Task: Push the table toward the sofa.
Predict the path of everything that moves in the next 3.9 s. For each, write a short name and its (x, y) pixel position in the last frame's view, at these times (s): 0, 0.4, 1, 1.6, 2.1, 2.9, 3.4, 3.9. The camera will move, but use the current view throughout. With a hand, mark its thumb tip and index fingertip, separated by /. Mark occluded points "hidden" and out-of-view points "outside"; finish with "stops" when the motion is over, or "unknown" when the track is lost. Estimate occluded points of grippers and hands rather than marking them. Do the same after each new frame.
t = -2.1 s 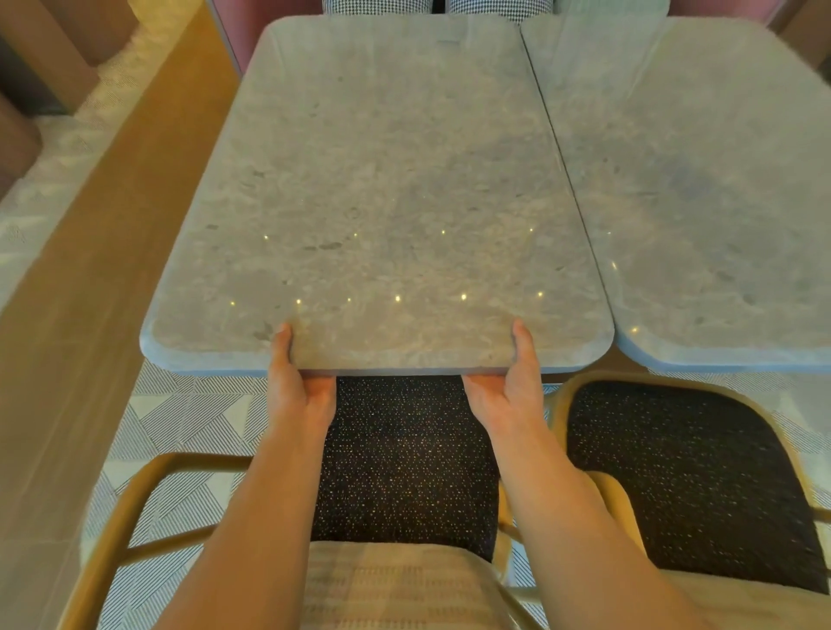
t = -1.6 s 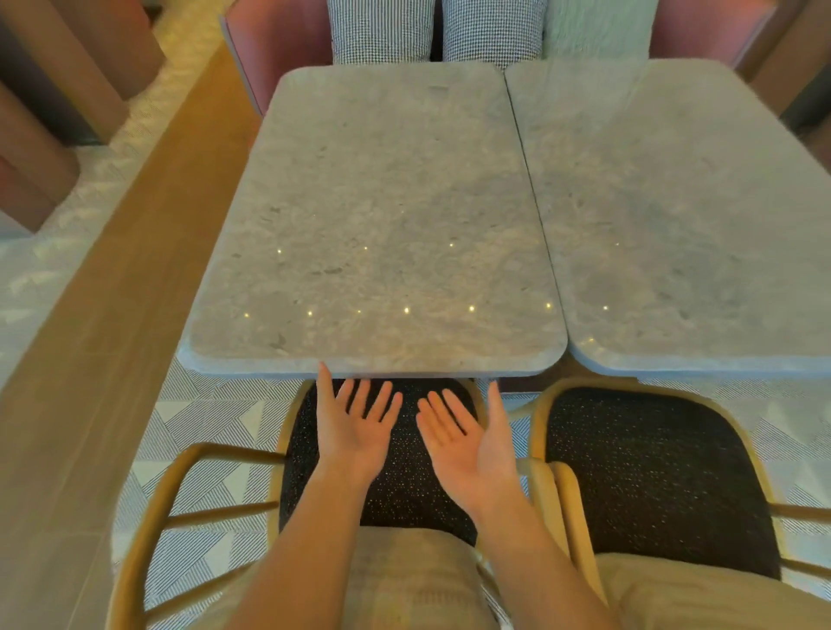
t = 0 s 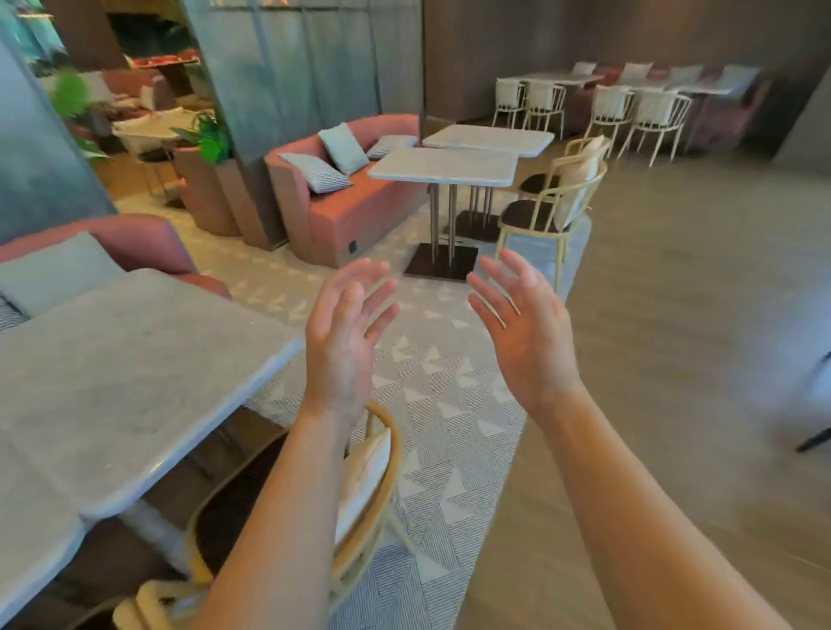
left hand: (359, 277)/(368, 264) (504, 187)/(485, 192) (512, 119)/(504, 128) (503, 102)/(496, 107) (451, 106)/(453, 105) (433, 122)/(429, 120) (426, 165)/(421, 158) (422, 176)/(422, 168)
right hand: (521, 269)/(502, 256) (614, 208)/(593, 206) (582, 140)/(575, 145) (547, 110)/(543, 112) (493, 104)/(491, 106) (449, 118)/(448, 121) (432, 156)/(437, 160) (433, 176)/(443, 171)

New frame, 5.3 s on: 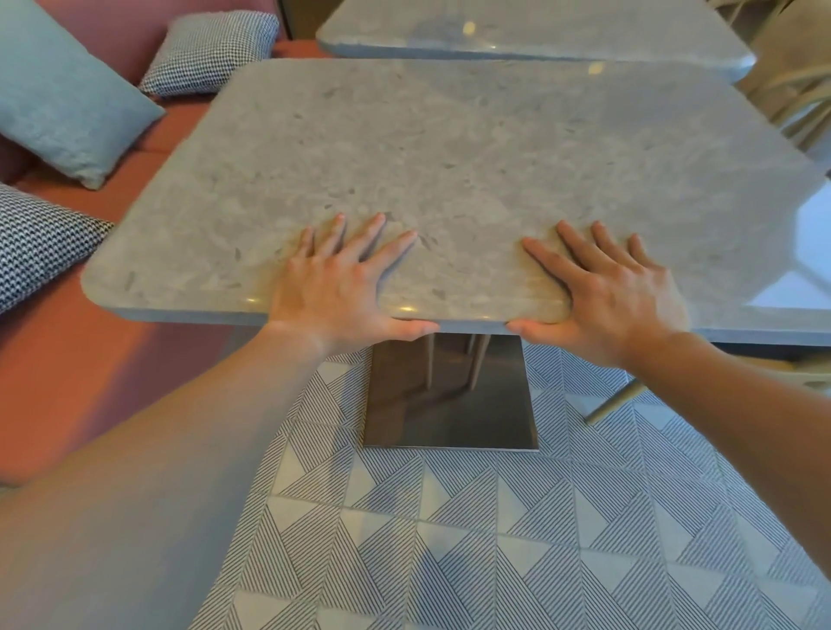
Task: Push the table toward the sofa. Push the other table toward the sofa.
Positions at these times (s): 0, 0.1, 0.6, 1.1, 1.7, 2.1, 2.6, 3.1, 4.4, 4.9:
grey marble table: (478, 179) (479, 178) (474, 176) (477, 177) (478, 162) (467, 157) (456, 154) (458, 154) (435, 182) (435, 182)
left hand: (439, 324)/(412, 221) (431, 317)/(408, 214) (426, 313)/(405, 212) (425, 314)/(405, 212) (389, 286)/(382, 196) (375, 270)/(373, 187) (410, 282)/(404, 195) (488, 285)/(481, 195) unknown
right hand: (509, 318)/(527, 241) (501, 313)/(523, 239) (497, 309)/(521, 228) (496, 309)/(517, 228) (457, 287)/(488, 212) (442, 272)/(478, 203) (464, 277)/(506, 198) (510, 285)/(534, 209) unknown

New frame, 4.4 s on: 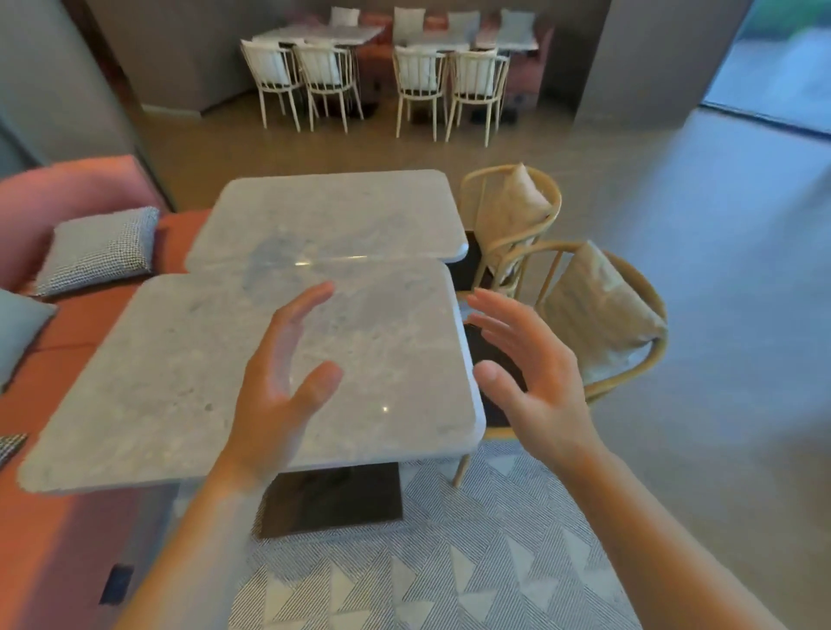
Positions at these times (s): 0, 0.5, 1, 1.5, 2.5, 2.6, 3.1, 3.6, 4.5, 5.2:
grey marble table: (273, 357) (273, 357) (273, 357) (273, 357) (273, 357) (273, 357) (273, 357) (302, 362) (330, 339) (372, 323)
left hand: (341, 351)/(340, 289) outside/(716, 109) outside/(765, 18) outside/(743, 49) (635, 139)/(586, 161) (609, 157)/(569, 176) (510, 272)/(489, 293) (446, 350)/(433, 353) (450, 343)/(439, 350) (466, 343)/(460, 343)
right hand: (474, 352)/(472, 292) outside/(783, 130) outside outside/(763, 35) (614, 119)/(560, 141) (590, 133)/(538, 157) (481, 248)/(473, 272) (435, 283)/(427, 296) (440, 288)/(431, 297) (456, 285)/(445, 294)

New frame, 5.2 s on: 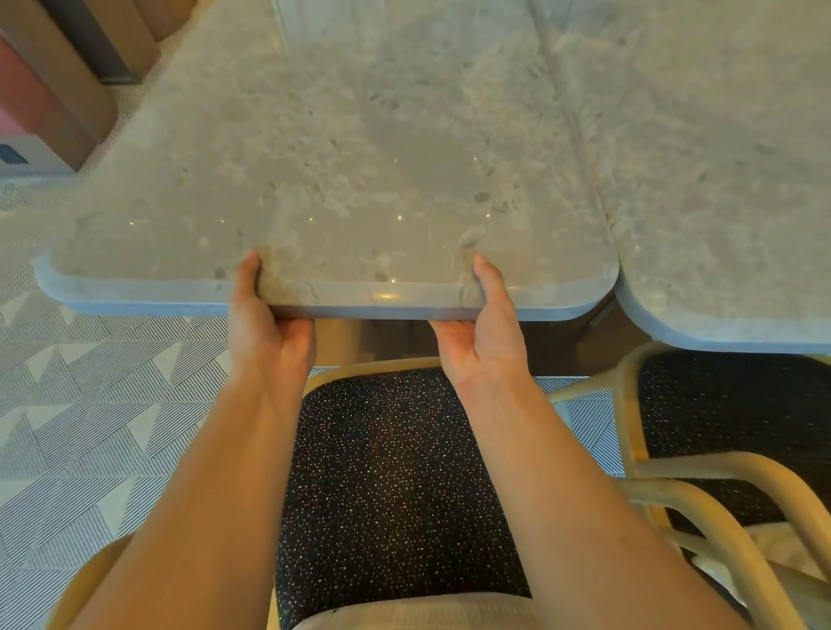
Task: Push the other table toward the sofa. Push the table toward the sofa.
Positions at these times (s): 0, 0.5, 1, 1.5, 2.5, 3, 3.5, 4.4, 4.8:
left hand: (269, 248)/(282, 243) (263, 266)/(276, 264) (263, 266)/(276, 266) unknown
right hand: (464, 256)/(471, 263) (465, 274)/(471, 281) (465, 275)/(473, 282) outside unknown

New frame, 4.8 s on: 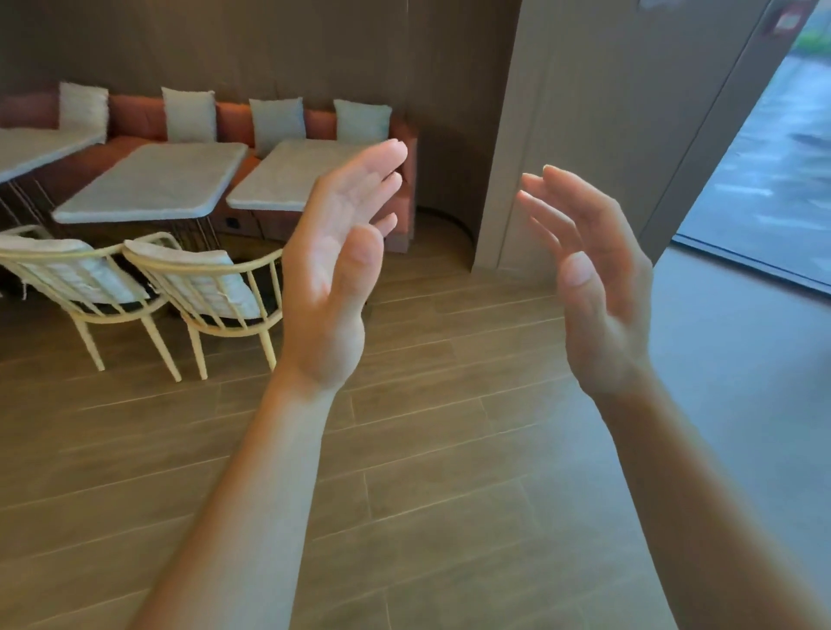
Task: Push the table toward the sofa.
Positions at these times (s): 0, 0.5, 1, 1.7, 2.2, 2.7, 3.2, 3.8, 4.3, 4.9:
grey marble table: (296, 174) (296, 174) (296, 174) (296, 174) (296, 174) (296, 174) (313, 189) (308, 185) (300, 184) (296, 183)
left hand: (385, 215)/(395, 154) (547, 96)/(515, 90) (511, 69)/(491, 68) (508, 55)/(484, 55) (451, 70)/(427, 75) (385, 126)/(369, 133) (376, 169)/(354, 170) (374, 169)/(351, 169) (364, 168)/(341, 167) (359, 165)/(337, 165)
right hand: (570, 232)/(548, 173) (601, 111)/(577, 105) (541, 83)/(523, 81) (525, 61)/(508, 61) (452, 71)/(433, 75) (386, 121)/(372, 125) (371, 169)/(356, 166) (372, 171)/(353, 166) (363, 169)/(343, 165) (358, 166)/(338, 162)

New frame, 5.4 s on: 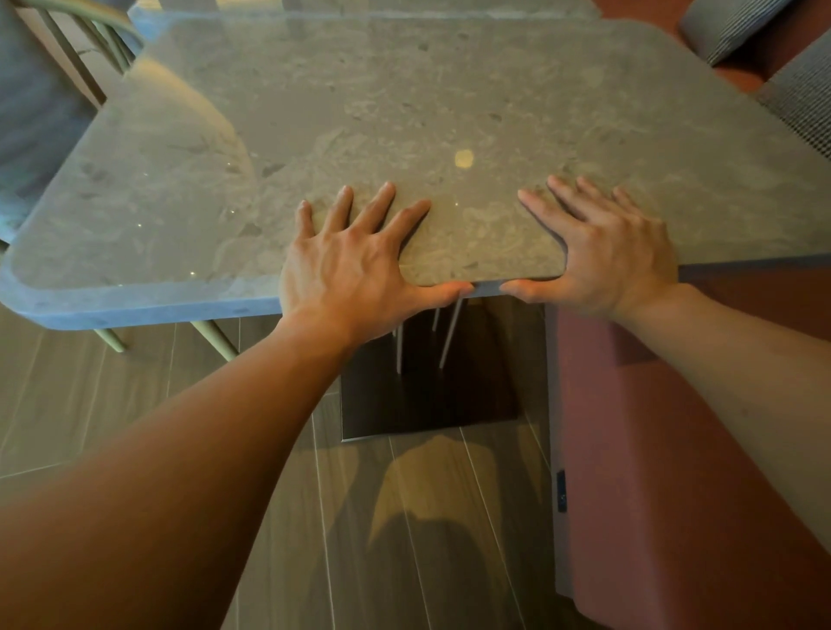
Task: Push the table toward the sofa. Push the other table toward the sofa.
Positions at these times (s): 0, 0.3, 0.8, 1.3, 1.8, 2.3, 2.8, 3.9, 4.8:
grey marble table: (422, 149) (424, 146) (414, 147) (425, 152) (425, 152) (425, 152) (425, 152) (425, 152) (396, 185)

